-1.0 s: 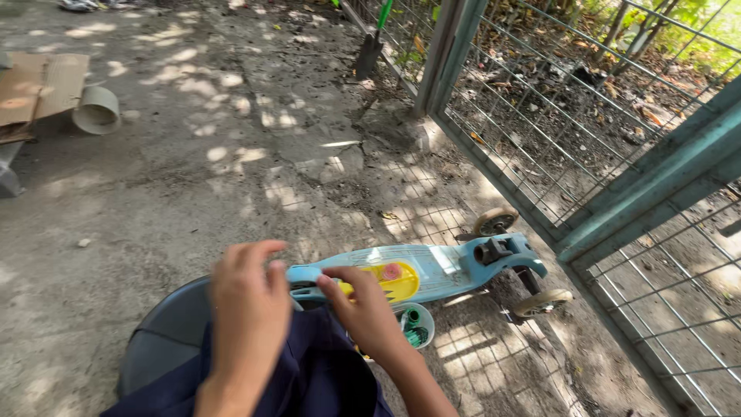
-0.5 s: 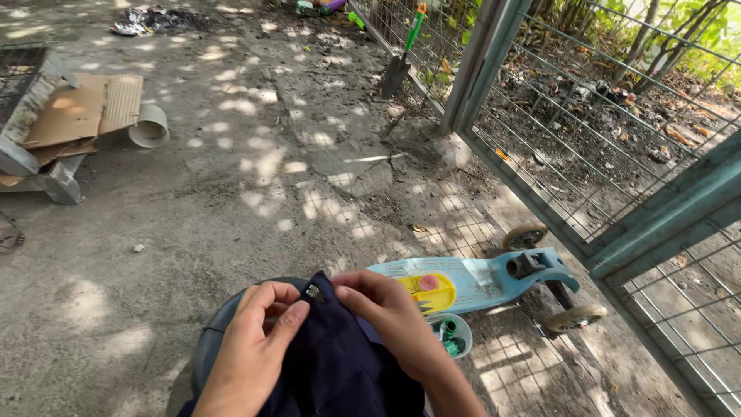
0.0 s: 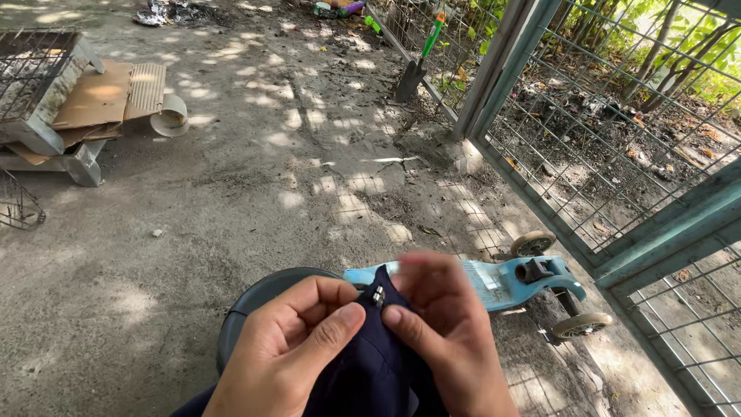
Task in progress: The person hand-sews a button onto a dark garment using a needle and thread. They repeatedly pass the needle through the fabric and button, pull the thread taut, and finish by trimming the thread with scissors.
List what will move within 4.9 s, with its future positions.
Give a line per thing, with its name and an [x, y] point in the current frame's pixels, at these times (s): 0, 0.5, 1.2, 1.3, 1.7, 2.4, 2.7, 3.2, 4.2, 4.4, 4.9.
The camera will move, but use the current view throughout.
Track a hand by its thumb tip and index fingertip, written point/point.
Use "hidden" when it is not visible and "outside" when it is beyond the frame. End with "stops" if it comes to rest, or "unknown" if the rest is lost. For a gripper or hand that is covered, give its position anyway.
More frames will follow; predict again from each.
dark navy garment with metal clasp: [368, 365] [359, 378] [372, 370] [370, 370] [371, 366] [353, 356] [347, 357] [343, 352] [348, 370] [346, 366] [344, 375]
left hand: [353, 313]/[365, 302] [354, 322]/[355, 330] [365, 304]/[374, 312] [358, 298]/[364, 313] [360, 291]/[353, 309] [333, 272]/[340, 282] [327, 274]/[334, 285] [322, 261]/[332, 270] [329, 289]/[334, 307] [328, 287]/[333, 303] [322, 296]/[325, 315]
right hand: [387, 312]/[398, 264] [377, 344]/[378, 315] [394, 322]/[395, 307] [399, 324]/[394, 314] [401, 299]/[385, 302] [383, 282]/[368, 290] [374, 284]/[361, 290] [368, 272]/[354, 274] [381, 298]/[369, 305] [381, 295]/[366, 300] [380, 305]/[366, 308]

